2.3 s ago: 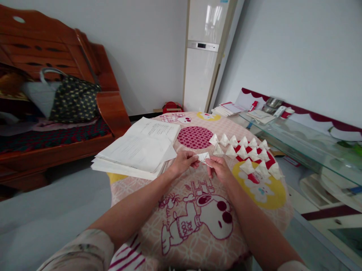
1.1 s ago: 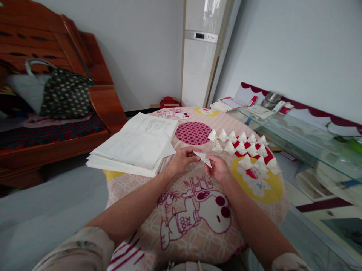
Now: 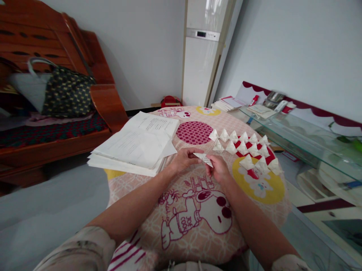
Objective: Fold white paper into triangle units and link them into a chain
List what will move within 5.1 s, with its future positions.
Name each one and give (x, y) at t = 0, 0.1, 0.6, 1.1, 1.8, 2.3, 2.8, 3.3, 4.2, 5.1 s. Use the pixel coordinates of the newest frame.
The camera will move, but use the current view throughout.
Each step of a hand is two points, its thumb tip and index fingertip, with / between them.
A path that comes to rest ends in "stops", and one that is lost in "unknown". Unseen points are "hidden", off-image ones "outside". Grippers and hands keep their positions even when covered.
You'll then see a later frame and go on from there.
small folded white paper piece: (204, 158) (204, 158) (203, 158) (201, 159) (200, 154) (198, 156) (198, 157) (196, 158) (196, 160) (198, 164)
left hand: (203, 162)/(203, 153) (204, 162)/(204, 154) (203, 163)/(204, 154) (199, 161)/(202, 154) (197, 158)/(199, 162) (200, 158)/(201, 156) (195, 158)/(200, 155) (197, 153)/(198, 155) (199, 155)/(198, 159) (201, 158)/(200, 163)
right hand: (206, 155)/(206, 164) (206, 155)/(206, 163) (206, 155)/(206, 164) (204, 156)/(203, 164) (198, 158)/(203, 165) (204, 157)/(200, 153) (206, 159)/(198, 155) (204, 160)/(195, 157) (203, 161)/(197, 161) (201, 160)/(202, 165)

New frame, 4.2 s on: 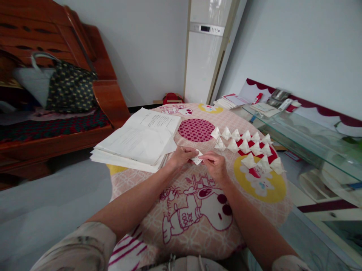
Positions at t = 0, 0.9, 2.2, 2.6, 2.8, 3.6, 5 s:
small folded white paper piece: (197, 157) (200, 162) (203, 155) (203, 154) (203, 156) (206, 159) (203, 166)
left hand: (201, 152)/(199, 156) (203, 156)/(201, 161) (201, 153)/(201, 157) (205, 160)/(201, 163) (204, 161)/(199, 164) (207, 160)/(201, 166) (200, 159)/(198, 161)
right hand: (204, 159)/(199, 158) (203, 157)/(203, 163) (205, 155)/(206, 162) (204, 155)/(206, 164) (206, 152)/(206, 162) (207, 152)/(209, 161) (202, 162)/(206, 168)

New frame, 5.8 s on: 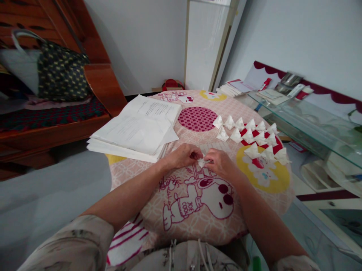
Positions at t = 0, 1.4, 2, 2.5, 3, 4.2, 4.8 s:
left hand: (194, 162)/(201, 160) (198, 156)/(197, 159) (197, 155)/(191, 159) (196, 155)/(193, 158) (197, 157)/(205, 161) (198, 160)/(205, 160) (201, 157)/(202, 154)
right hand: (205, 164)/(207, 166) (206, 159)/(208, 164) (207, 157)/(210, 162) (207, 156)/(209, 161) (208, 157)/(210, 160) (211, 161)/(210, 160) (207, 159)/(208, 157)

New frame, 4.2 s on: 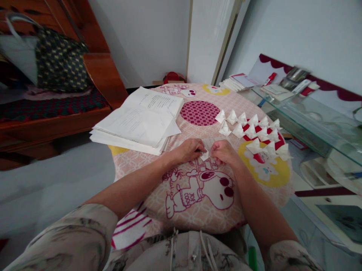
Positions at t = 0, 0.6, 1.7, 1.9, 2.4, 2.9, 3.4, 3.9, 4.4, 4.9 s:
small folded white paper piece: (205, 155) (204, 154) (207, 153) (207, 154) (208, 152) (208, 146) (203, 150) (205, 140) (207, 155) (205, 154)
left hand: (200, 154)/(206, 155) (203, 152)/(204, 148) (208, 150)/(207, 149) (207, 154)/(205, 155) (206, 152)/(203, 154) (210, 146)/(206, 147) (208, 144)/(203, 146) (202, 142)/(201, 144) (202, 157)/(204, 155) (201, 157)/(200, 160)
right hand: (212, 155)/(212, 154) (208, 153)/(209, 151) (208, 148)/(211, 154) (207, 149)/(211, 155) (209, 148)/(211, 153) (211, 143)/(211, 148) (208, 147)/(210, 151) (209, 146)/(209, 144) (210, 158)/(208, 157) (208, 158)/(209, 163)

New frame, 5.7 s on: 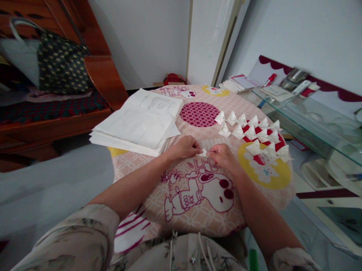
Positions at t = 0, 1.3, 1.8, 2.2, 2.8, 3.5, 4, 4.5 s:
small folded white paper piece: (203, 153) (203, 153) (206, 153) (203, 152) (205, 152) (211, 149) stops
left hand: (201, 151)/(197, 155) (200, 152)/(195, 152) (200, 151)/(195, 151) (200, 151)/(196, 150) (201, 152)/(200, 153) (204, 150)/(202, 150) (200, 153)/(199, 155) (204, 150)/(201, 153)
right hand: (208, 154)/(209, 159) (208, 154)/(210, 157) (214, 155)/(214, 156) (206, 154)/(209, 154) (206, 154)/(209, 152) (210, 148)/(211, 152) (208, 150)/(210, 155) (209, 147)/(210, 151)

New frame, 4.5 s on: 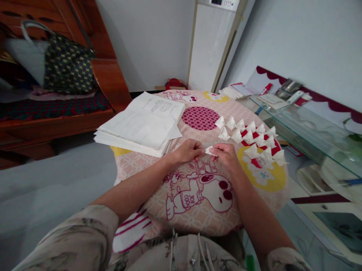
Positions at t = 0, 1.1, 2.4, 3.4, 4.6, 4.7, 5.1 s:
small folded white paper piece: (210, 151) (206, 150) (205, 159) (205, 154) stops
left hand: (205, 153)/(201, 156) (204, 154)/(198, 154) (201, 160)/(200, 159) (204, 153)/(204, 151) (205, 156)/(203, 153) (205, 156)/(203, 153) (205, 156)/(201, 148)
right hand: (210, 150)/(210, 153) (207, 155)/(210, 159) (208, 162)/(210, 165) (203, 158)/(201, 155) (211, 157)/(210, 155) (211, 157)/(209, 155) (210, 157)/(207, 153)

